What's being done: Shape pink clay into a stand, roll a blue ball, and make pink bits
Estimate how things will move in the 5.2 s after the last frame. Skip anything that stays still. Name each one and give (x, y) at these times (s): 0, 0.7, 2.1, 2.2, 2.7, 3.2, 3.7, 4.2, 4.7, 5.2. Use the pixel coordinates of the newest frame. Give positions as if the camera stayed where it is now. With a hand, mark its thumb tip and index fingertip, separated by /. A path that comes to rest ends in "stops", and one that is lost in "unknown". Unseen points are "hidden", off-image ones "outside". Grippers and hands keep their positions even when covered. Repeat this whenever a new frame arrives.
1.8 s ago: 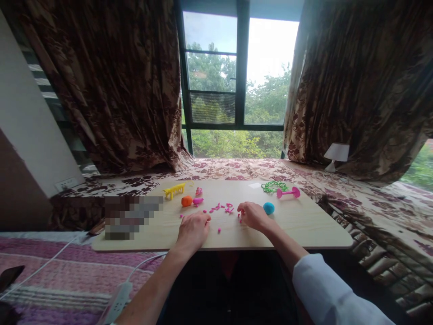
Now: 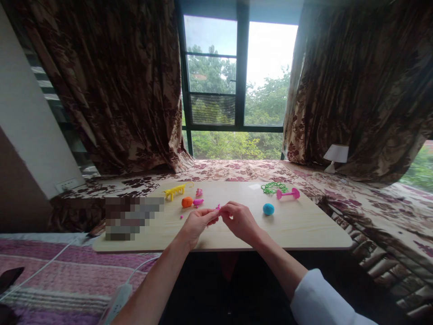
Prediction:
left hand: (221, 211)/(223, 215) (224, 237)/(227, 246) (243, 256)/(241, 235) (237, 258)/(235, 235) (233, 257)/(232, 233) (234, 261)/(239, 236) (235, 257)/(234, 232) (237, 257)/(235, 231) (243, 256)/(237, 228) (248, 266)/(249, 237)
right hand: (225, 215)/(219, 216) (262, 232)/(260, 237) (268, 253)/(255, 229) (272, 256)/(258, 232) (274, 256)/(262, 231) (274, 256)/(262, 232) (274, 258)/(263, 233) (272, 256)/(262, 232) (266, 258)/(256, 232) (267, 265)/(253, 236)

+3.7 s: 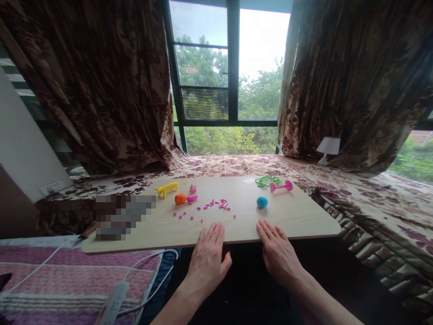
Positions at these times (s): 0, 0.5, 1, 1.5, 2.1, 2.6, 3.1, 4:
left hand: (228, 249)/(227, 226) (229, 250)/(227, 225) (236, 248)/(230, 222) (240, 257)/(241, 230) (249, 253)/(245, 228) (243, 247)/(237, 224) (245, 249)/(241, 227) (231, 229)/(233, 227)
right hand: (267, 248)/(255, 225) (264, 246)/(254, 224) (259, 248)/(249, 224) (259, 255)/(246, 228) (262, 250)/(249, 225) (265, 250)/(251, 226) (265, 252)/(251, 228) (275, 239)/(258, 226)

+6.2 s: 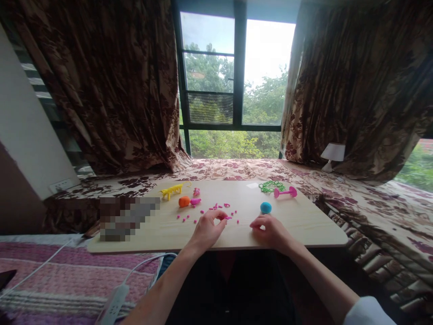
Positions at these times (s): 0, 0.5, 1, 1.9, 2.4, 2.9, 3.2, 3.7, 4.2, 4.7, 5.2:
thin pink clay strip: (228, 218) (230, 223) (232, 225) (230, 225) (229, 224) (230, 223) (228, 222) (229, 225) stops
tiny pink clay bit: hidden hidden hidden hidden hidden hidden hidden (261, 227) (262, 209) (245, 205) (248, 217)
left hand: (225, 220)/(228, 219) (228, 226)/(230, 225) (227, 226)/(230, 225) (228, 227)/(230, 226) (228, 226)/(230, 226) (226, 226)/(229, 223) (227, 226)/(229, 222) (228, 226)/(229, 226) stops
right hand: (255, 228)/(251, 229) (256, 253)/(255, 229) (263, 250)/(256, 225) (261, 256)/(248, 230) (262, 260)/(243, 231) (248, 219)/(239, 211) (230, 224)/(228, 223) (263, 226)/(260, 223) (265, 209)/(261, 206) (246, 204)/(242, 201) (257, 251)/(250, 232)

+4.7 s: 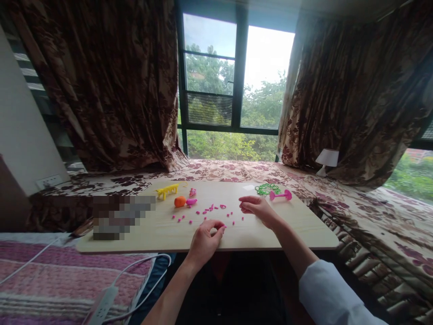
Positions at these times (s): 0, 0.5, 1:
tiny pink clay bit: (242, 207) (244, 218) (244, 218)
right hand: (242, 205)/(238, 203) (252, 252)/(245, 233) (257, 257)/(247, 232)

